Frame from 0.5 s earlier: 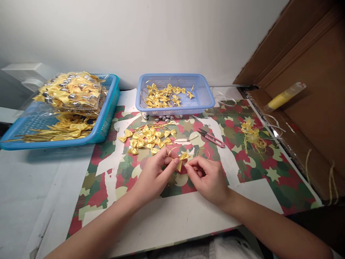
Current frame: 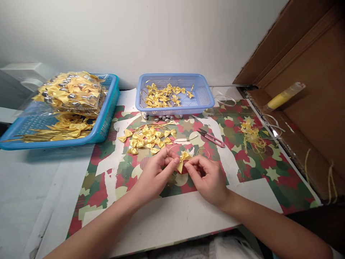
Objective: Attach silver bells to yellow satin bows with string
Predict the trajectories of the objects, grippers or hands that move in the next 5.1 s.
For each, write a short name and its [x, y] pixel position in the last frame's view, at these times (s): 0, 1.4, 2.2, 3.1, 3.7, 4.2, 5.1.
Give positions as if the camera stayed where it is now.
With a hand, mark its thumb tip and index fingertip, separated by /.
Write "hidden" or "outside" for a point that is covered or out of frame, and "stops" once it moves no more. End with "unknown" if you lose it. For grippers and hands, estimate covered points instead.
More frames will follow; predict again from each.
thin yellow string: [172, 149] [173, 148] [172, 149] [171, 149] [172, 156] [176, 160] [174, 159]
left hand: [180, 157]/[177, 164] [181, 158]/[178, 163] [179, 157]/[175, 166] [179, 160]/[175, 170] [181, 164]/[177, 174] [181, 166]/[179, 176] [179, 165]/[181, 168]

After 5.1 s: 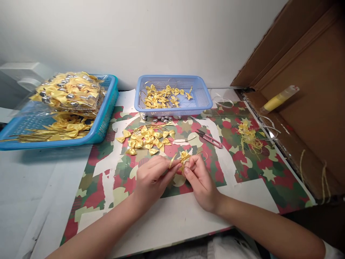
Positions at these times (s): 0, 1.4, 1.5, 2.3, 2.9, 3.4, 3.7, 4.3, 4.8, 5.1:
thin yellow string: [172, 160] [172, 159] [172, 159] [169, 152] [167, 157] [170, 159] [169, 158] [171, 161] [169, 163] [168, 159]
left hand: [177, 166]/[180, 168] [176, 163]/[176, 167] [176, 164]/[177, 168] [167, 158]/[173, 161] [175, 163]/[175, 169] [173, 163]/[173, 170] [172, 162]/[172, 170] [175, 165]/[172, 173] [174, 168]/[172, 174] [183, 170]/[178, 170]
right hand: [187, 168]/[190, 171] [181, 167]/[180, 174] [182, 168]/[181, 174] [182, 168]/[183, 176] [182, 171]/[185, 180] [182, 173]/[184, 182] [182, 173]/[184, 182] [182, 172]/[183, 181] [182, 172]/[180, 178] [185, 168]/[183, 173]

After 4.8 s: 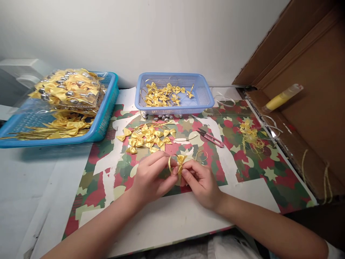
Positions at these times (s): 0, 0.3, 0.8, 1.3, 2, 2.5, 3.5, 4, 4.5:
yellow satin bow with silver bell: [181, 165] [181, 162] [183, 160] [182, 164] [182, 162] [181, 159] [174, 156] [173, 156] [175, 160]
thin yellow string: [170, 162] [169, 157] [172, 151] [174, 167] [175, 169] [178, 175] [170, 168] [253, 136] [250, 125]
left hand: [175, 167]/[173, 173] [184, 169]/[179, 169] [183, 161]/[182, 162] [185, 165]/[181, 167] [182, 163]/[180, 165] [174, 161]/[174, 163] [168, 156]/[168, 159] [165, 158]/[166, 161] [170, 160]/[169, 164]
right hand: [183, 171]/[181, 177] [186, 167]/[184, 172] [186, 165]/[183, 171] [184, 166]/[182, 172] [182, 164]/[183, 171] [194, 166]/[187, 155] [195, 154]/[193, 157] unknown

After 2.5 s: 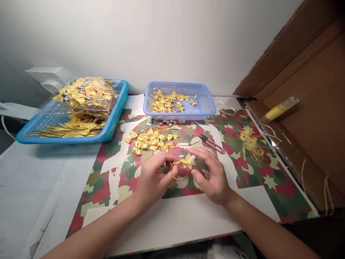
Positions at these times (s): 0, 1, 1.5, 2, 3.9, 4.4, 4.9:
yellow satin bow with silver bell: [184, 162] [177, 159] [176, 159] [178, 163] [181, 168] [175, 165] [167, 162]
thin yellow string: [181, 177] [174, 170] [249, 141] [249, 132] [257, 144] [267, 144] [195, 128]
left hand: [177, 163]/[177, 165] [171, 159]/[172, 162] [169, 161]/[169, 164] [173, 163]/[171, 167] [175, 166]/[183, 162] [257, 190]/[259, 185] [153, 118]/[151, 135]
right hand: [196, 168]/[190, 158] [197, 156]/[196, 159] unknown

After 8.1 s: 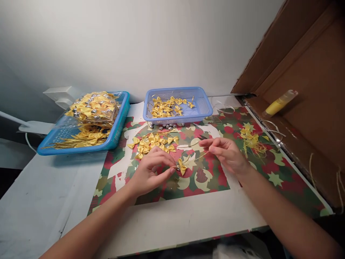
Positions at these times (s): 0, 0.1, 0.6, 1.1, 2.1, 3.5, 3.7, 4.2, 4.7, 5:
yellow satin bow with silver bell: [182, 167] [182, 167] [182, 167] [179, 164] [175, 158] [176, 164] [175, 163] [175, 169] [175, 172] [181, 178]
thin yellow string: [198, 158] [199, 156] [201, 154] [212, 152] [200, 154] [199, 172] [180, 153] [176, 156] [176, 161] [176, 164]
left hand: [175, 169]/[175, 172] [175, 168]/[173, 172] [174, 165]/[165, 175] [210, 163]/[206, 175] [172, 174]/[170, 179] [176, 158]/[179, 161] [175, 157]/[178, 160] [173, 163]/[174, 168] [171, 170]/[173, 173] [176, 175]/[176, 177]
right hand: [208, 148]/[212, 151] [210, 147]/[213, 150] [218, 135]/[219, 140] [219, 139]/[223, 143] [229, 140]/[229, 146] [226, 176]/[230, 173] [208, 167]/[205, 158] [185, 173]/[188, 181] [183, 172]/[187, 178] [184, 175]/[190, 181]

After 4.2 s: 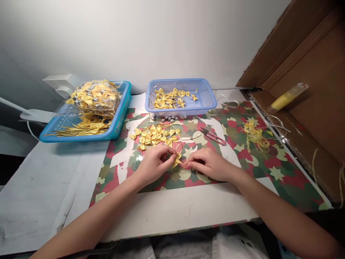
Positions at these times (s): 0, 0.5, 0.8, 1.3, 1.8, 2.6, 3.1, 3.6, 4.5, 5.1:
yellow satin bow with silver bell: [177, 160] [176, 164] [182, 169] [183, 169] [182, 167] [182, 167] [182, 171] [182, 170] [186, 169] [186, 170]
thin yellow string: [178, 148] [177, 153] [177, 155] [182, 161] [183, 157] [185, 154] [185, 158] [184, 161] [188, 154] [187, 161]
left hand: [174, 155]/[175, 159] [173, 161]/[174, 164] [178, 167]/[177, 168] [181, 163]/[182, 162] [175, 162]/[178, 164] [177, 162]/[183, 161] [184, 160]/[184, 165] [184, 161]/[184, 164] [185, 162]/[185, 167] [187, 163]/[187, 168]
right hand: [186, 164]/[189, 172] [184, 163]/[188, 170] [186, 166]/[191, 172] [184, 162]/[191, 169] [183, 156]/[192, 165] [188, 148]/[195, 158] [188, 159]/[179, 155] [189, 155]/[185, 161] [192, 144]/[189, 148] [189, 161]/[184, 163]

